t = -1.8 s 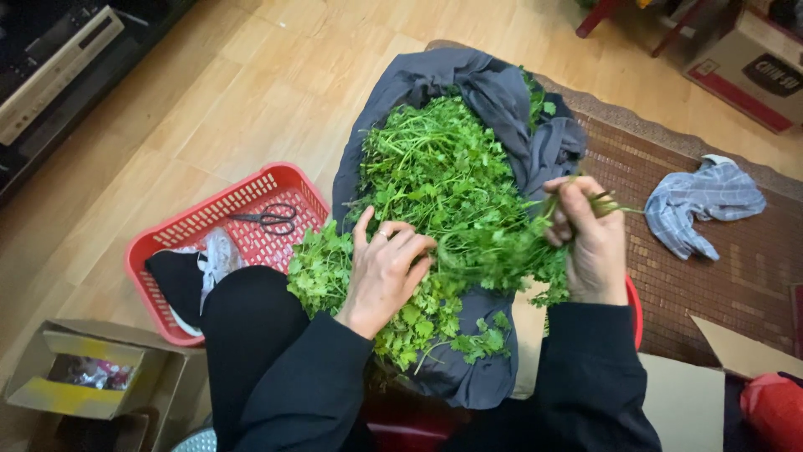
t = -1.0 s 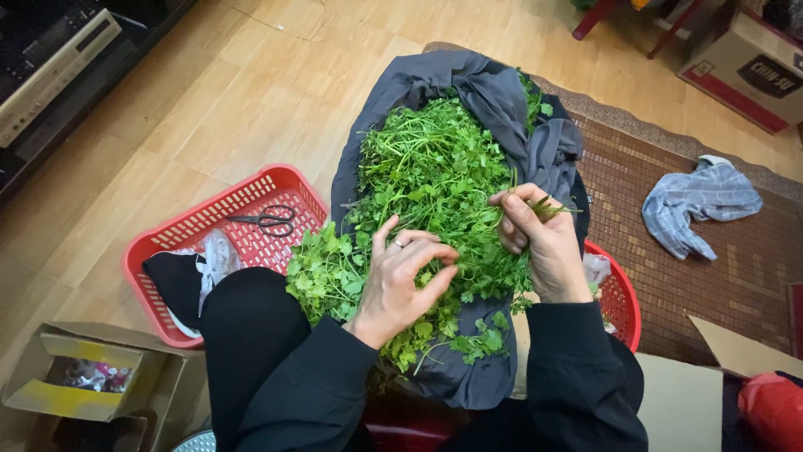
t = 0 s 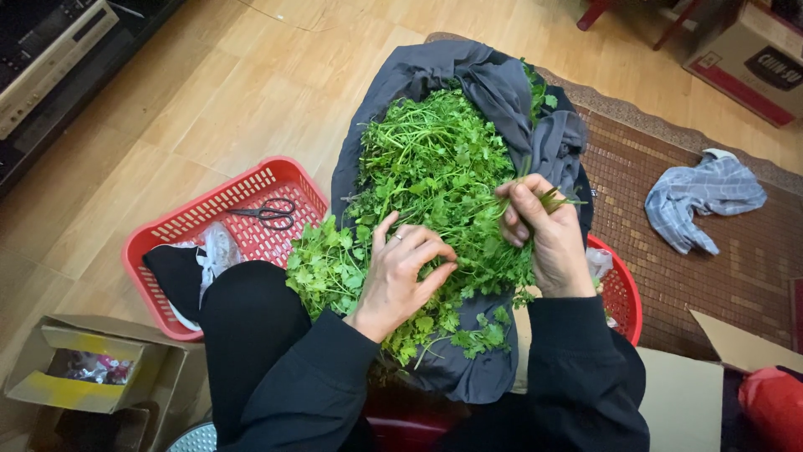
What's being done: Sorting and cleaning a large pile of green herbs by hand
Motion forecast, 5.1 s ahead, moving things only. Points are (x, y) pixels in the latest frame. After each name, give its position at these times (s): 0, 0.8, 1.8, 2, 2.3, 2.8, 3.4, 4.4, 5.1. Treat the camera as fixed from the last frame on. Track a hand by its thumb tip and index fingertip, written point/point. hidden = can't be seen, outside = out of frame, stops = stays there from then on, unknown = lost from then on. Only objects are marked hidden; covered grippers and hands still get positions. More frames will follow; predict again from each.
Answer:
thick bunch of cilantro: (504, 245) (550, 238) (515, 263) (531, 253) (536, 253) (504, 269) (498, 278) (478, 268) (499, 252)
left hand: (454, 265)/(451, 259) (448, 265)/(448, 263) (433, 274)/(428, 264) (443, 291)/(442, 273) (432, 280)/(429, 277) (428, 266)/(427, 264) (424, 258)/(424, 258) (425, 280)/(410, 284) (432, 276)/(421, 271)
right hand: (519, 187)/(502, 189) (594, 170)/(571, 177) (502, 212)/(494, 209) (532, 197)/(522, 194) (522, 204)/(526, 197) (468, 259)/(461, 241) (455, 272)/(446, 251) (440, 258)/(432, 245) (486, 216)/(487, 207)

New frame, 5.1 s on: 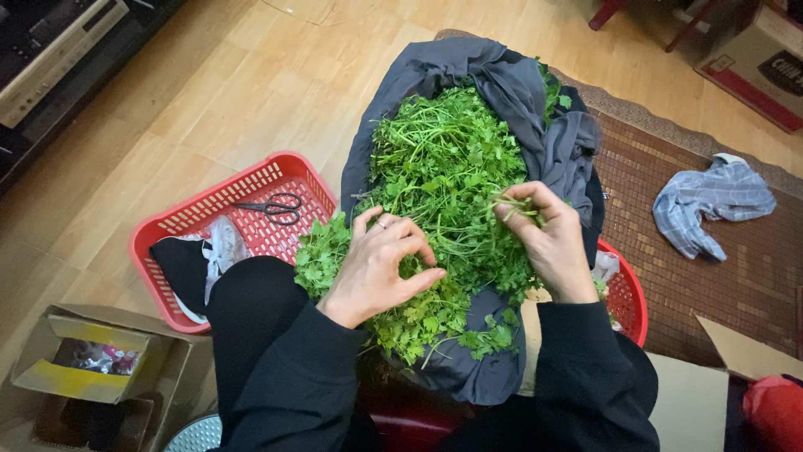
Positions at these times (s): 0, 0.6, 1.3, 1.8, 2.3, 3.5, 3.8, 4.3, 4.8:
thick bunch of cilantro: (508, 249) (507, 244) (507, 257) (488, 270) (533, 246) (534, 255) (529, 244) (519, 239) (518, 241)
left hand: (440, 272)/(429, 266) (433, 253)/(446, 227) (436, 245)/(443, 235) (442, 247)/(452, 239) (443, 263)/(446, 249) (520, 248)/(524, 226) (518, 215)/(524, 196) (502, 203)/(508, 202) (482, 181)/(503, 197)
right hand: (496, 212)/(497, 202) (509, 203)/(507, 207) (491, 214)/(483, 203) (453, 257)/(452, 234) (575, 185)/(552, 191) (588, 183)/(561, 192) (576, 179)/(552, 184) (534, 185)/(517, 189) (542, 182)/(524, 191)

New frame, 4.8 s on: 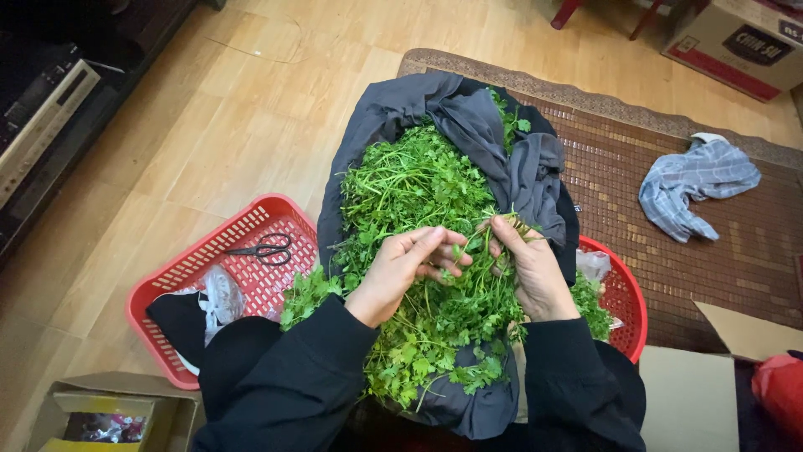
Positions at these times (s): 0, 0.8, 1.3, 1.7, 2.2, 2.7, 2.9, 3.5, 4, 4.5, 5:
left hand: (439, 229)/(464, 239) (453, 251)/(457, 248) (430, 234)/(435, 238) (465, 331)/(455, 332) (472, 279)/(470, 267) (452, 248)/(454, 244) (453, 245)/(452, 242) (466, 281)/(459, 237) (444, 243)/(446, 227) (449, 242)/(453, 234) (459, 263)/(454, 232)
right hand: (500, 217)/(487, 226) (478, 228)/(479, 237) (525, 218)/(515, 231) (543, 211)/(525, 232) (529, 215)/(517, 243) (522, 216)/(514, 248) (525, 214)/(515, 245) (542, 210)/(530, 246) (537, 212)/(534, 247) (531, 213)/(531, 247) (515, 219)/(520, 258)

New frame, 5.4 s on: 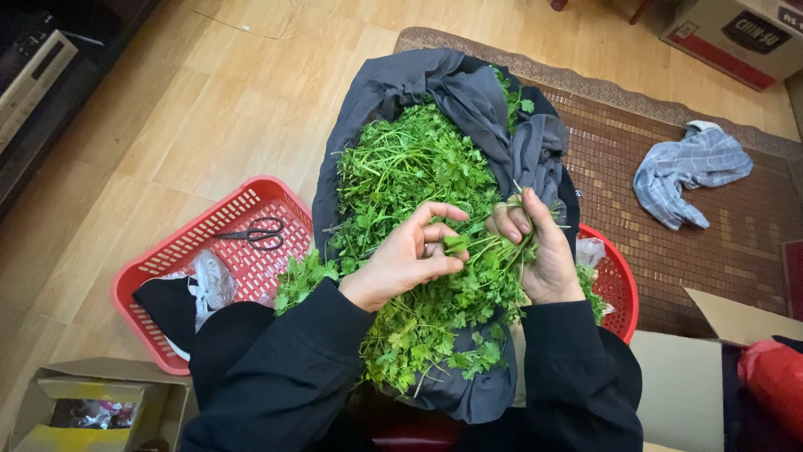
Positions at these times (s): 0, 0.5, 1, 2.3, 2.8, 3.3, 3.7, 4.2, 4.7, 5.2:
thick bunch of cilantro: (492, 266) (499, 259) (490, 266) (486, 266) (484, 266) (478, 267) (477, 268) (477, 270) (522, 273) (541, 276)
left hand: (462, 267)/(462, 217) (459, 265)/(460, 215) (460, 246)/(462, 238) (479, 258)/(475, 244) (462, 239)/(464, 237) (460, 232)/(457, 229) (471, 249)/(455, 221) (458, 238)/(458, 227) (429, 211)/(413, 191) (472, 310)/(465, 306)
right hand: (534, 192)/(535, 230) (557, 186)/(551, 226) (527, 194)/(531, 233) (511, 187)/(490, 237) (513, 189)/(512, 233) (511, 188)/(504, 231) (504, 190)/(496, 228) (500, 191)/(493, 229) (593, 179)/(574, 221) (628, 183)/(604, 223)

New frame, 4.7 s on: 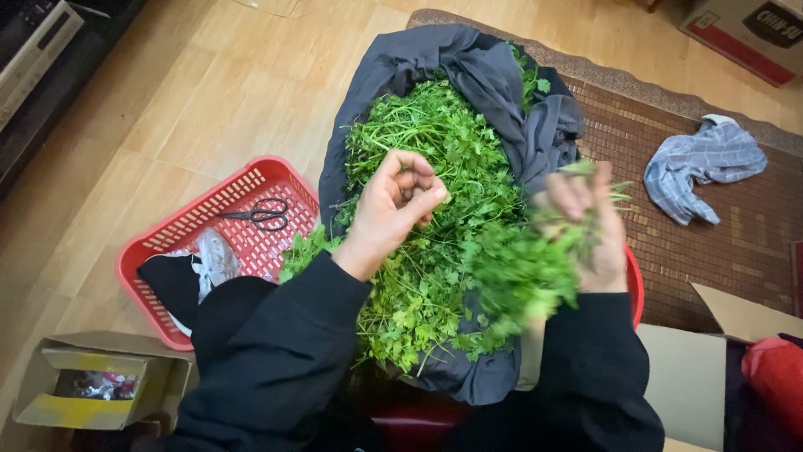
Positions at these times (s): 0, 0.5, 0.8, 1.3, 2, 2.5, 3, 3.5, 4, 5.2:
thick bunch of cilantro: (537, 257) (555, 259) (548, 256) (545, 246) (703, 281) (622, 307) (580, 290) (569, 270) stops
left hand: (440, 193)/(424, 172) (481, 296)/(474, 293) (479, 262)/(487, 267) (465, 244)/(471, 251) (450, 258)/(461, 259) (433, 287)/(451, 269) (441, 305)/(459, 282) outside outside/(599, 440) (382, 220)/(373, 209)
right hand: (614, 163)/(591, 208) (651, 168)/(622, 209) (653, 170)/(619, 214) (609, 172)/(586, 190) (742, 236)/(735, 230) (644, 282)/(635, 271) (537, 323)/(552, 288) (618, 231)/(622, 204) (462, 185)/(459, 174) (496, 175)/(497, 153)

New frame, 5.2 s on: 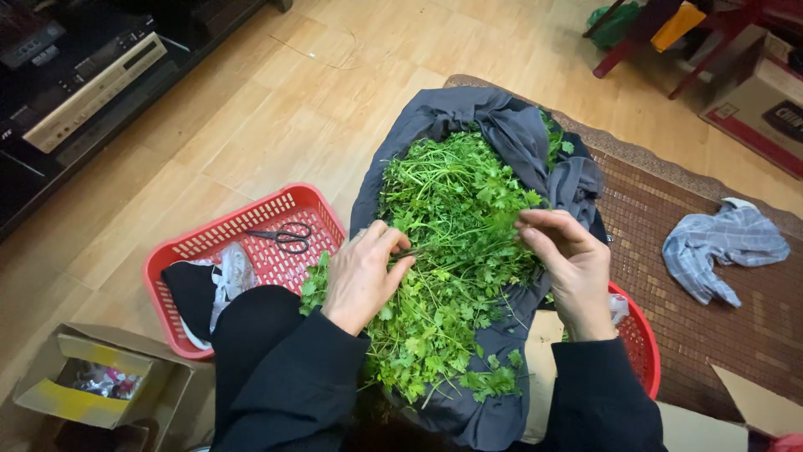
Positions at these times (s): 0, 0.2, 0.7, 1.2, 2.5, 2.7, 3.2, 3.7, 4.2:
small bunch of cilantro sprigs: (504, 223) (519, 221) (540, 205) (549, 215) (485, 190) (482, 193) (535, 210) (663, 246) (677, 260)
left hand: (410, 263)/(403, 252) (408, 262)/(403, 253) (409, 261)/(403, 254) (416, 237)/(409, 236) (453, 197)/(446, 167) (459, 195)/(461, 174) (457, 204)/(458, 190) (514, 290)/(512, 279) (525, 307)/(528, 285)
right hand: (523, 234)/(525, 215) (531, 226)/(533, 214) (616, 204)/(615, 195) (666, 204)/(668, 193) (496, 191)/(493, 182) (493, 195)/(491, 186) (558, 178)/(555, 173) (781, 176)/(732, 188) (773, 173)/(727, 158)

